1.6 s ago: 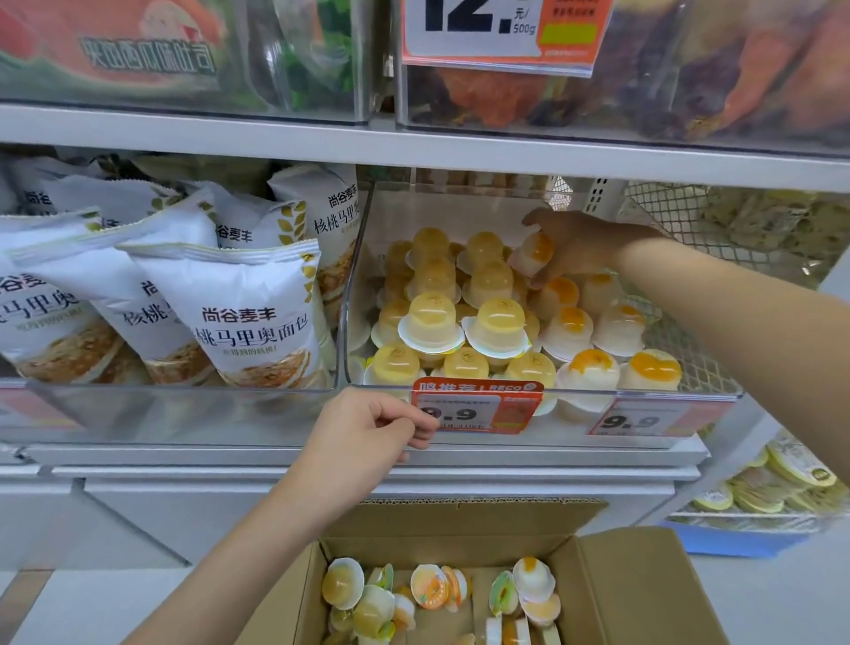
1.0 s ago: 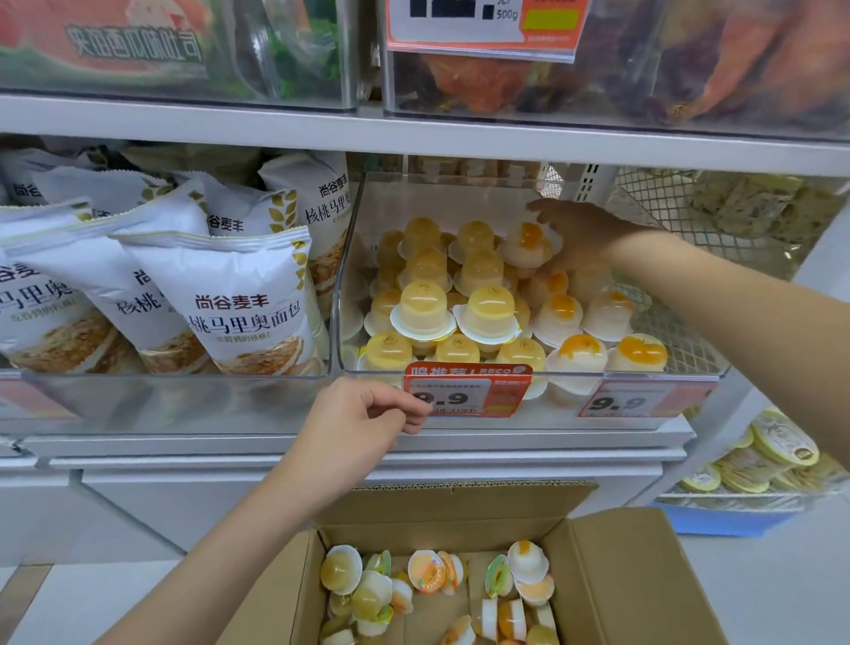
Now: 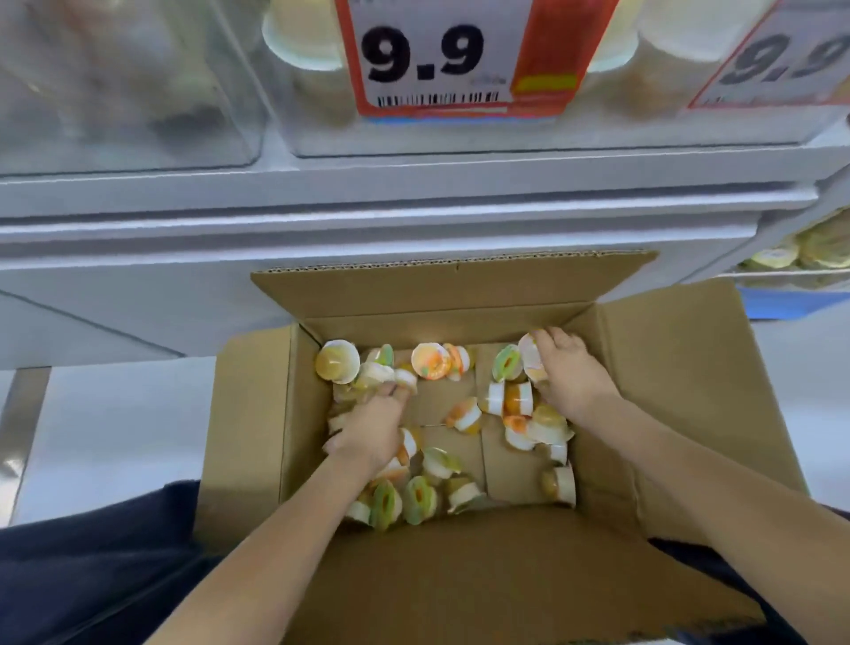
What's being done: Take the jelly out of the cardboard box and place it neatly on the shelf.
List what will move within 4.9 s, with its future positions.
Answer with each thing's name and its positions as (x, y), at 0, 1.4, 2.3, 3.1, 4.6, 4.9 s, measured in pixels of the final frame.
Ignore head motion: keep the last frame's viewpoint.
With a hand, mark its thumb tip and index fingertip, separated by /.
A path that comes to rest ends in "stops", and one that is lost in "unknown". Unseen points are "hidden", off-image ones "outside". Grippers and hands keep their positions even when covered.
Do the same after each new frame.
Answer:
white and orange jelly cup: (534, 356) (651, 207) (687, 196) outside hidden hidden
white and orange jelly cup: (430, 360) (544, 241) (559, 208) hidden hidden hidden
white and orange jelly cup: (550, 376) (550, 376) (550, 376) (550, 376) (533, 369) (530, 372)
left hand: (387, 428)/(409, 390) (568, 198)/(576, 186) (656, 182)/(630, 207) (412, 129)/(425, 67) (405, 445)/(410, 418) (415, 462)/(424, 426)
right hand: (540, 377)/(535, 333) (629, 237)/(615, 107) (572, 309)/(583, 70) outside (550, 386)/(530, 350) (544, 372)/(524, 341)

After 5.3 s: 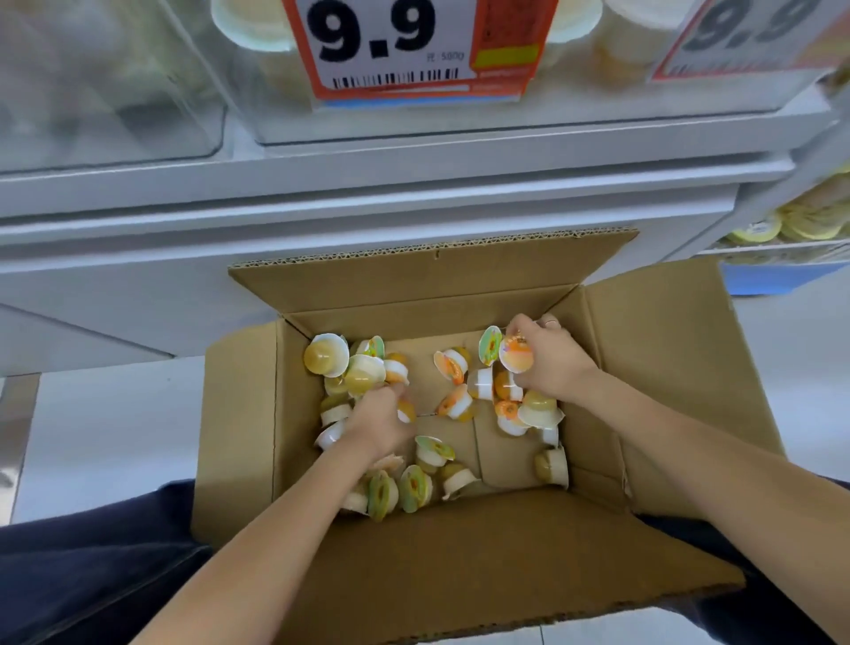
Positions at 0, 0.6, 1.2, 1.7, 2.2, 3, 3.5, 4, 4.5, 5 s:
white and orange jelly cup: (518, 354) (545, 258) (560, 145) (584, 176) hidden outside stops
white and orange jelly cup: (402, 411) (405, 269) (419, 136) (450, 165) outside hidden hidden hidden hidden hidden
white and orange jelly cup: (509, 386) (509, 386) (509, 386) (509, 386) (509, 386) (509, 386) (509, 386) (509, 386) (503, 383) (526, 346)
white and orange jelly cup: (456, 404) (456, 404) (456, 404) (456, 404) (456, 404) (456, 404) (456, 404) (456, 404) (458, 394) (457, 356)
left hand: (421, 426)/(412, 401) (421, 217)/(445, 242) (578, 178)/(549, 122) (558, 145)/(623, 156) (396, 142)/(363, 59) (377, 209)/(353, 79) (365, 368)/(379, 345) (415, 436)/(415, 414) (477, 388)/(450, 409) (467, 385)/(445, 339)
right hand: (517, 374)/(506, 338) (511, 317)/(503, 136) (481, 236)/outside (468, 294)/outside unknown

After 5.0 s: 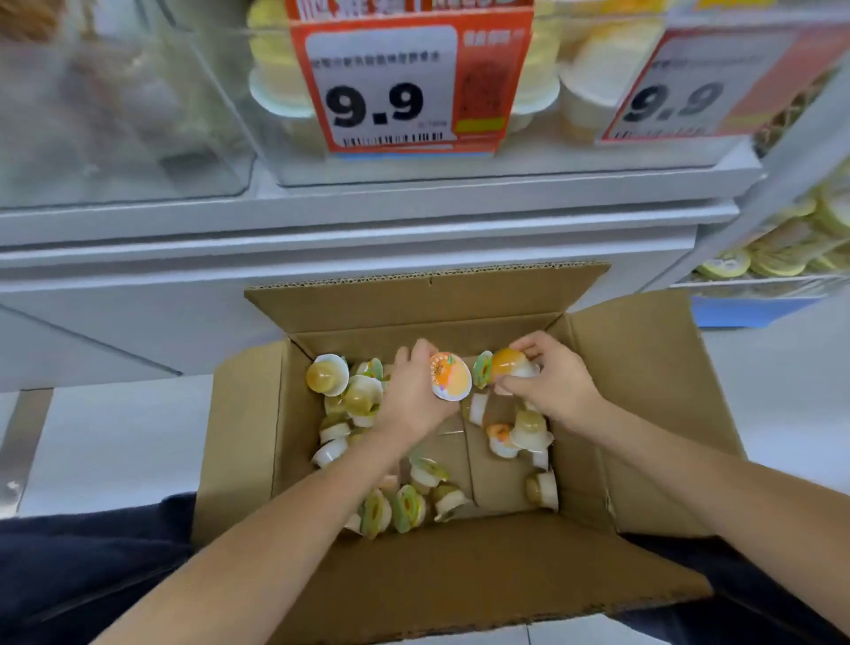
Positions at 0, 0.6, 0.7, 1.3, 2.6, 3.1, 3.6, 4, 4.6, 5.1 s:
white and orange jelly cup: (513, 368) (567, 166) (601, 101) (597, 175) outside outside outside stops
white and orange jelly cup: (449, 376) (478, 235) (483, 191) (492, 251) hidden hidden hidden hidden hidden hidden
left hand: (457, 404)/(438, 361) (564, 281)/(532, 179) (566, 227)/(549, 155) (568, 228)/(584, 227) (396, 160)/(394, 106) (390, 149)/(396, 101) (392, 160)/(393, 106) (391, 311)/(384, 265) (340, 461)/(366, 447) (343, 461)/(364, 435)
right hand: (496, 379)/(508, 352) (546, 191)/(544, 82) (556, 158)/(556, 46) (511, 321)/(482, 100) outside outside outside (661, 55)/outside (465, 428)/(445, 385) (463, 404)/(436, 382)

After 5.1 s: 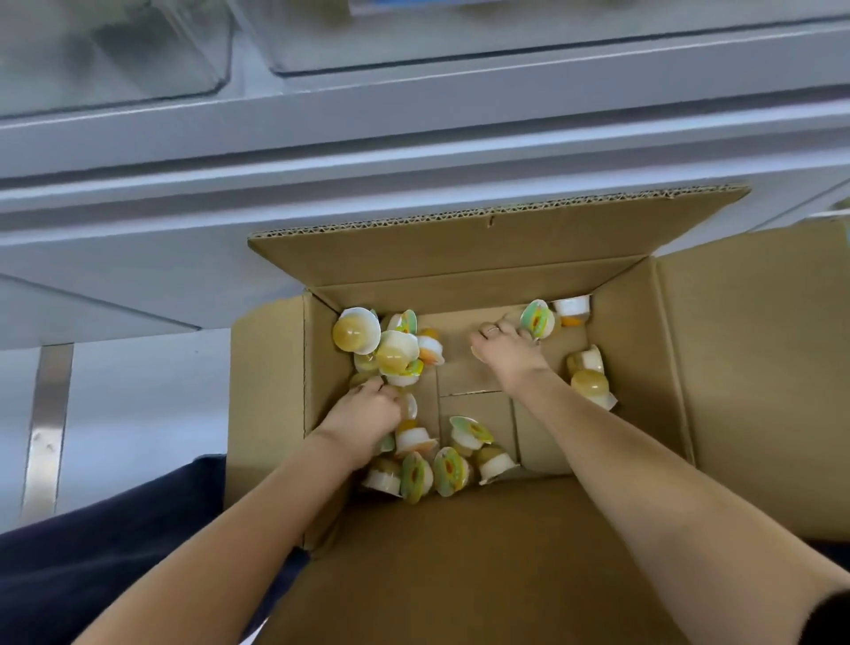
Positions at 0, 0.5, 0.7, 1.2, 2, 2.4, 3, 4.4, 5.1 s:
white and orange jelly cup: (506, 342) (527, 336) (594, 295) hidden hidden hidden outside hidden hidden
white and orange jelly cup: hidden (461, 351) (478, 305) hidden hidden hidden hidden hidden hidden
left hand: (379, 424)/(401, 395) (450, 323)/(458, 327) (473, 233)/(486, 246) unknown
right hand: (510, 361)/(478, 335) (536, 294)/(504, 325) (596, 231)/(553, 225) unknown

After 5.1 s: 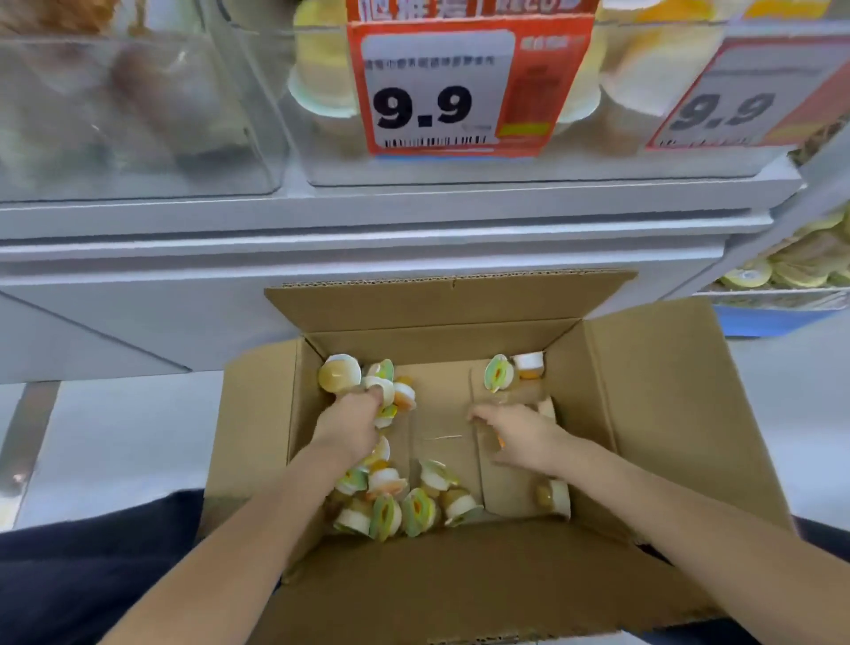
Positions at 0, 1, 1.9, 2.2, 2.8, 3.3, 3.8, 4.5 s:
white and orange jelly cup: hidden hidden (500, 419) (515, 384) (568, 305) (567, 279) (589, 263) outside
white and orange jelly cup: (402, 395) (425, 415) (434, 414) (468, 390) (527, 316) (514, 284) (559, 267) outside
left hand: (366, 423)/(376, 403) (436, 442)/(425, 397) (435, 436)/(442, 395) (457, 425)/(477, 364) (546, 312)/(537, 283) (555, 289)/(550, 269) (603, 275)/(594, 279) (488, 195)/(443, 120)
right hand: (494, 456)/(469, 420) (441, 447)/(432, 418) (492, 443)/(481, 393) (510, 430)/(496, 341) (543, 351)/(536, 267) (507, 358)/(502, 188) (532, 329)/(512, 185) outside

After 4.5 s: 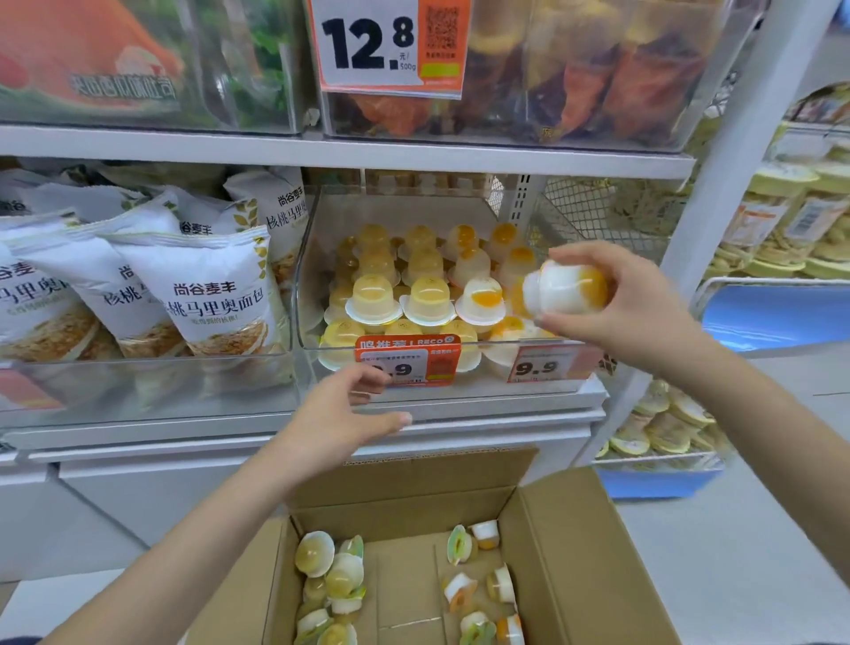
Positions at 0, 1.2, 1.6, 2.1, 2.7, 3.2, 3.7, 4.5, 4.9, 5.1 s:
white and orange jelly cup: (575, 290) (532, 299) stops
green-lidded jelly cup: outside outside outside outside outside outside (400, 544) (411, 447) (418, 455) (415, 458)
green-lidded jelly cup: outside outside outside outside outside outside (447, 537) (451, 432) (457, 442) (455, 444)
left hand: (419, 418)/(398, 379) (382, 408)/(368, 376) (366, 482)/(363, 455) outside/(355, 627) outside outside (398, 535)/(408, 542) (419, 421)/(441, 422) (447, 445)/(462, 445) (446, 459)/(460, 446)
right hand: (530, 324)/(541, 261) (527, 332)/(510, 274) (510, 434)/(501, 381) outside/(460, 605) outside outside/(424, 622) (434, 517)/(433, 531) (433, 453)/(423, 397) (423, 486)/(418, 407) (426, 496)/(418, 409)

